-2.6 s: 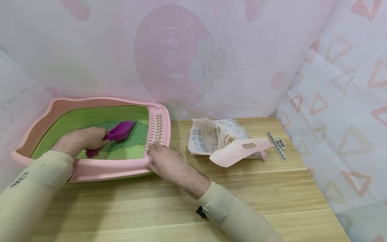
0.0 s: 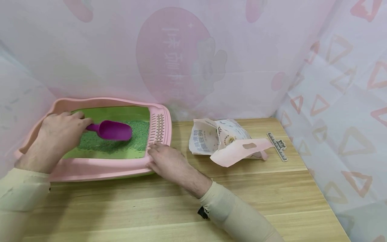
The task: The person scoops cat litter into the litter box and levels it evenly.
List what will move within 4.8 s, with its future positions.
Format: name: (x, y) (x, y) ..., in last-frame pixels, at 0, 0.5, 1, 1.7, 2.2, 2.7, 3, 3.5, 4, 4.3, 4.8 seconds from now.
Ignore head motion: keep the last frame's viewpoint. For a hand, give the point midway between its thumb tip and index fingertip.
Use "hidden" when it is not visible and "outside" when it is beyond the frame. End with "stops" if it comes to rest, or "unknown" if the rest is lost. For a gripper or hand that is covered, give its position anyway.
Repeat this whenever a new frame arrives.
purple plastic scoop: (106, 130) (112, 121) (129, 116) (156, 125) (166, 127) (174, 134) (176, 138) (181, 141) (177, 145) stops
left hand: (82, 129) (86, 119) (104, 115) (141, 128) (155, 134) (171, 140) (175, 145) (178, 153) (187, 154) (193, 155) (200, 140)
right hand: (143, 157) (151, 149) (167, 144) (187, 134) (199, 130) (206, 129) (211, 128) (213, 128) (217, 128) (217, 131) (216, 145)

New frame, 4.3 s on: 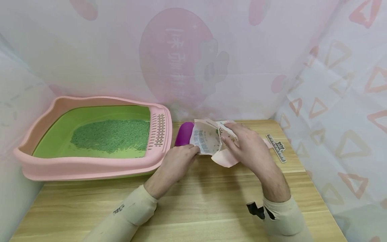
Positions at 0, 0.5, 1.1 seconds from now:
pale pink cat litter bag: (224, 141) (226, 137) (223, 131)
left hand: (194, 155) (201, 140) (205, 126)
right hand: (218, 131) (217, 146) (218, 143)

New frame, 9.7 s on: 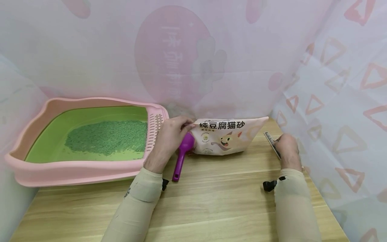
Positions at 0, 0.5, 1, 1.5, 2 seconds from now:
long bag sealing clip: (274, 145) (273, 144) (274, 131) (274, 116) (271, 105)
right hand: (269, 144) (270, 141) (271, 126) (273, 111) (272, 101)

